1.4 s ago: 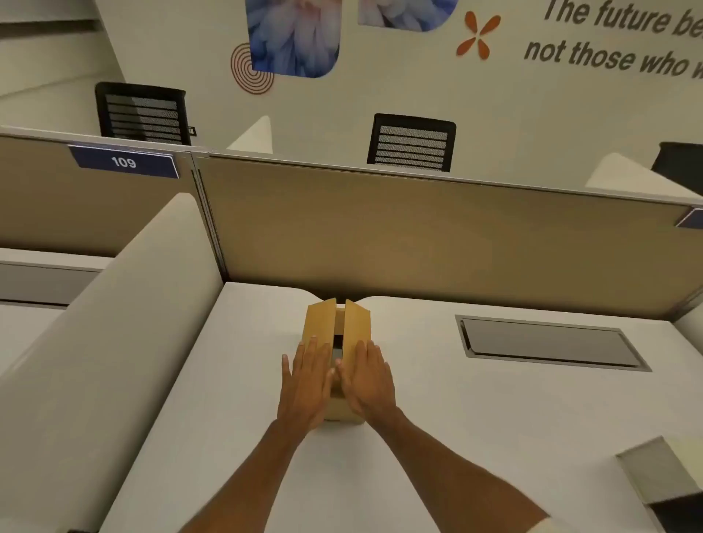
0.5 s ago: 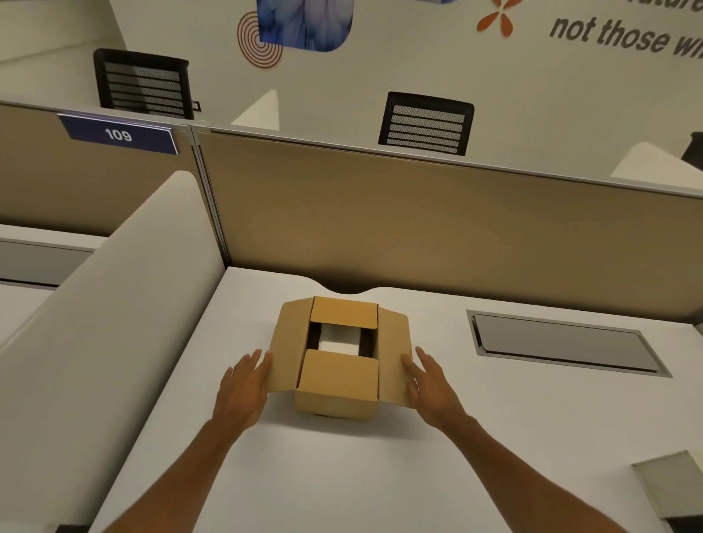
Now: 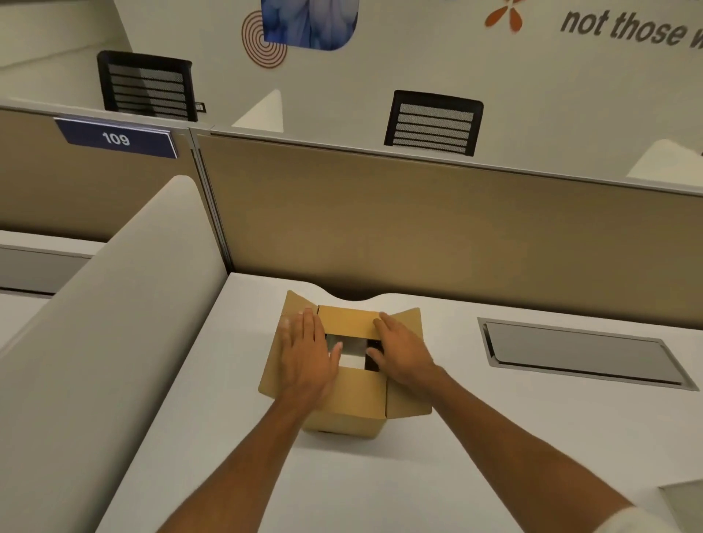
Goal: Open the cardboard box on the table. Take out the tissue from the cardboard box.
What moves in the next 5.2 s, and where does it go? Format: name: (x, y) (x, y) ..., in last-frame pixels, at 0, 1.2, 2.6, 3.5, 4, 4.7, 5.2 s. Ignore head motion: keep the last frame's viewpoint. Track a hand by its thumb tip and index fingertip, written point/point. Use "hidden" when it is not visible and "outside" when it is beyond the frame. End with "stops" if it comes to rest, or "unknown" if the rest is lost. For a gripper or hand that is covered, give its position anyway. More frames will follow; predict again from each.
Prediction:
brown cardboard box: (349, 368) (347, 383) (348, 379) (348, 379) (347, 379) (348, 379) (340, 363)
stack of white tissues: (351, 355) (351, 355) (339, 368) (338, 368) (334, 368) (336, 357) (471, 371)
left hand: (340, 339)/(313, 310) (339, 440)/(296, 360) (338, 436)/(293, 361) (337, 435)/(296, 360) (339, 436)/(296, 361) (343, 434)/(299, 360) (339, 391)/(340, 374)
right hand: (366, 346)/(375, 319) (362, 338)/(369, 305) (339, 360)/(357, 362) (335, 360)/(349, 366) (330, 358)/(347, 362) (335, 338)/(348, 338) (443, 336)/(438, 331)

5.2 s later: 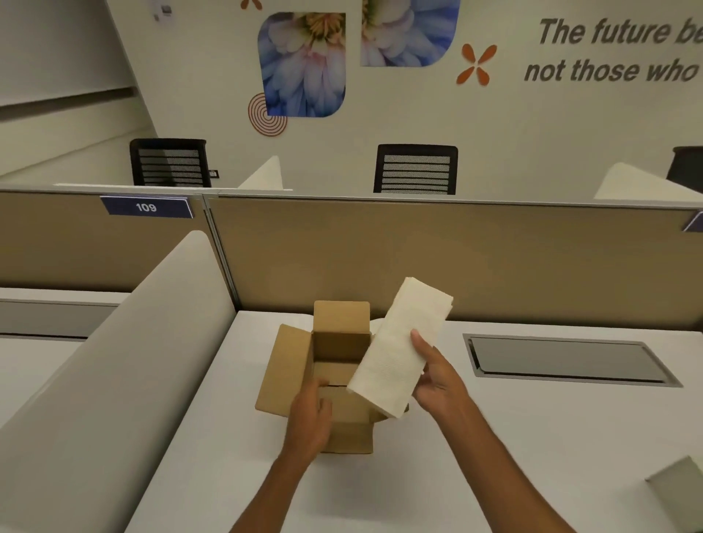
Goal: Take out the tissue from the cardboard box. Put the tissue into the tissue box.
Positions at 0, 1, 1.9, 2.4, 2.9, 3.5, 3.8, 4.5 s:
stack of white tissues: (401, 346) outside outside outside outside outside stops
left hand: (325, 395)/(327, 382) outside/(606, 517) outside outside outside outside outside outside
right hand: (405, 337)/(405, 337) outside outside outside outside outside outside outside

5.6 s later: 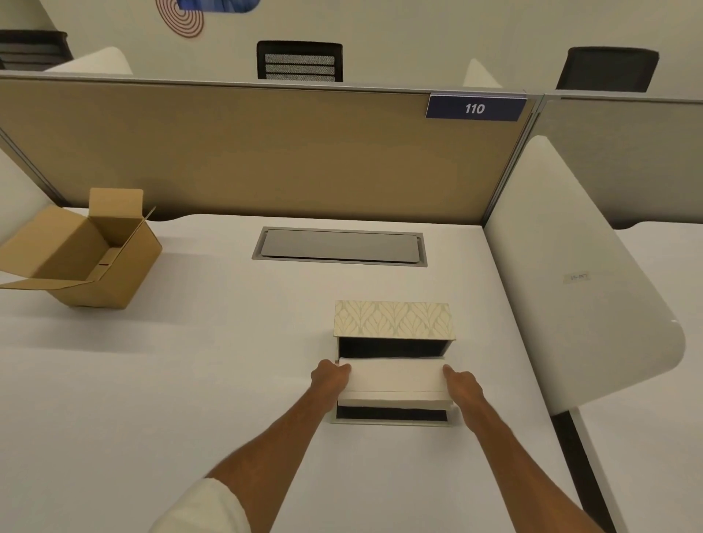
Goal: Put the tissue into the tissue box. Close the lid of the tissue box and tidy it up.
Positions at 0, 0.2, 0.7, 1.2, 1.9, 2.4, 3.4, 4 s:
cream patterned tissue box: (393, 349) (393, 349) (393, 349) (393, 349) (393, 349) (392, 348) (394, 374) (394, 384)
left hand: (347, 366)/(332, 370) (351, 363)/(333, 367) (375, 418)/(375, 346) (351, 407)/(364, 358) (371, 409)/(369, 344) (335, 313)/(339, 325) (322, 364)/(329, 394) (327, 382)/(326, 414)
right hand: (446, 366)/(452, 380) (445, 365)/(453, 378) (423, 419)/(418, 346) (434, 407)/(413, 353) (415, 407)/(421, 349) (448, 329)/(454, 330) (458, 379)/(452, 407) (455, 397)/(452, 431)

